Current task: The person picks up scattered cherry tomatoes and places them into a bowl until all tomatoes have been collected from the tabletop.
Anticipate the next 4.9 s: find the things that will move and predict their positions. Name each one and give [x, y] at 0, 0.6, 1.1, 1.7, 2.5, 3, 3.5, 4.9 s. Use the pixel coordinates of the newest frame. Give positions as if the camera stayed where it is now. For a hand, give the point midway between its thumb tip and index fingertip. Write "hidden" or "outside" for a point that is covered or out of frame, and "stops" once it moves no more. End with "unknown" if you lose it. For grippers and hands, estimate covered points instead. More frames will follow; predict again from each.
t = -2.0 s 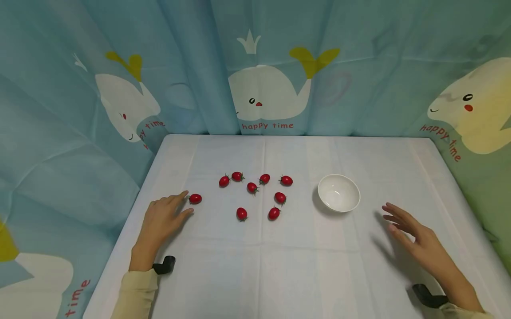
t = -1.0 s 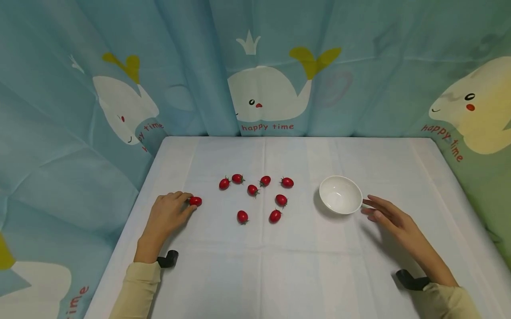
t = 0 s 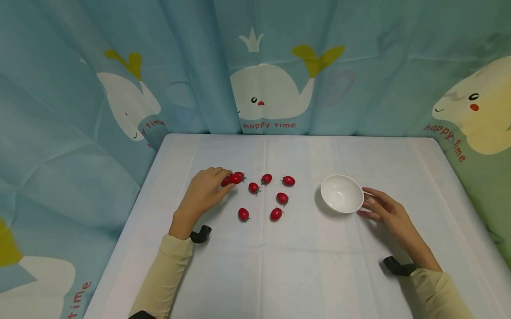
red cherry tomato: [235, 178] [263, 173] [287, 174] [312, 181] [340, 192] [347, 198] [347, 202] [338, 204]
left hand: [232, 181] [261, 175] [286, 176] [311, 183] [339, 194] [345, 201] [346, 202] [336, 200]

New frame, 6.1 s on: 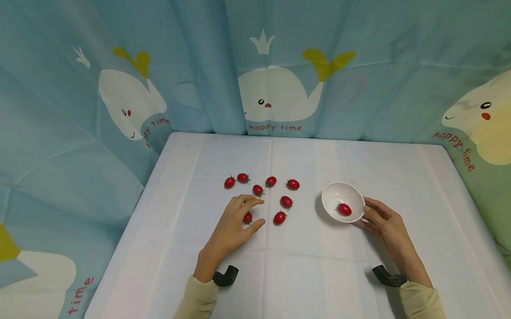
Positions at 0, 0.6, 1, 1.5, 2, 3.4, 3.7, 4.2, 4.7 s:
red cherry tomato: [248, 217] [248, 217] [246, 217] [252, 211] [272, 205] [335, 200] [344, 199] [349, 201] [349, 206]
left hand: [263, 213] [249, 216] [249, 218] [254, 212] [273, 205] [336, 198] [344, 196] [351, 199] [351, 204]

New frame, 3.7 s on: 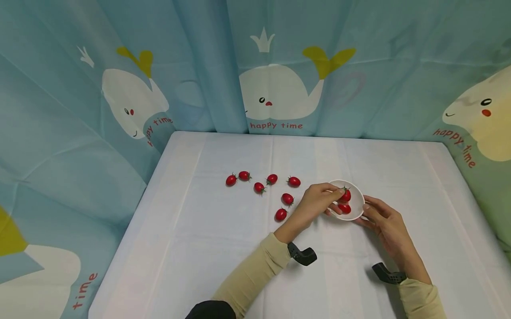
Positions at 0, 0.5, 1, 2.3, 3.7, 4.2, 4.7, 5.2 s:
red cherry tomato: [287, 199] [287, 199] [287, 199] [287, 199] [287, 199] [287, 199] [288, 197] [300, 195]
left hand: [345, 193] [352, 195] [351, 201] [348, 196] [298, 198] [292, 199] [294, 198] [304, 198]

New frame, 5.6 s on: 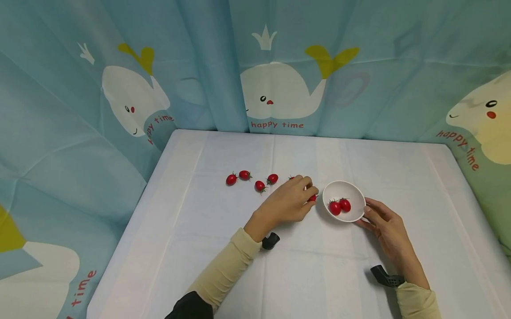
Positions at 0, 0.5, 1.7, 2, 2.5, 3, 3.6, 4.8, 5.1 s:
red cherry tomato: [311, 198] [329, 197] [347, 208] [347, 208] [347, 210] stops
left hand: [315, 198] [333, 199] [352, 207] [352, 211] [351, 211] [344, 205] [317, 210] [289, 216] [286, 217]

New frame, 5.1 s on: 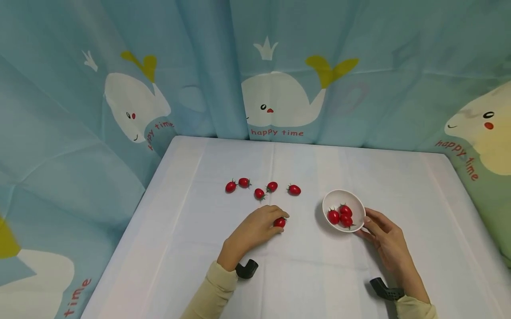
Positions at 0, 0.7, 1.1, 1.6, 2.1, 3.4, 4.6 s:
red cherry tomato: [279, 222] [282, 221] [290, 218] [307, 215] [328, 210] [345, 211] [350, 212]
left hand: [286, 225] [286, 223] [293, 219] [310, 215] [331, 209] [351, 212] [351, 214]

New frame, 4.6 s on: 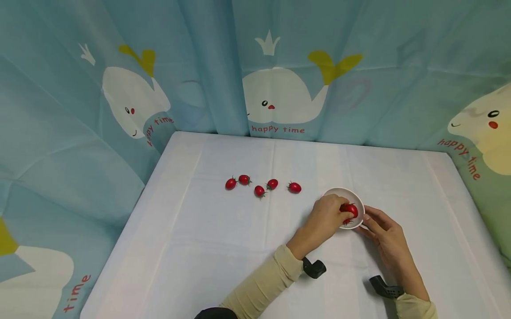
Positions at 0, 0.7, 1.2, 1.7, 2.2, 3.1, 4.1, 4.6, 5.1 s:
red cherry tomato: [259, 191] [259, 191] [259, 191] [259, 191] [259, 191] [260, 191] [263, 193] [278, 200] [289, 200]
left hand: [352, 212] [343, 205] [312, 197] [281, 190] [267, 187] [265, 191] [265, 194] [279, 203] [290, 204]
right hand: [361, 215] [361, 212] [360, 207] stops

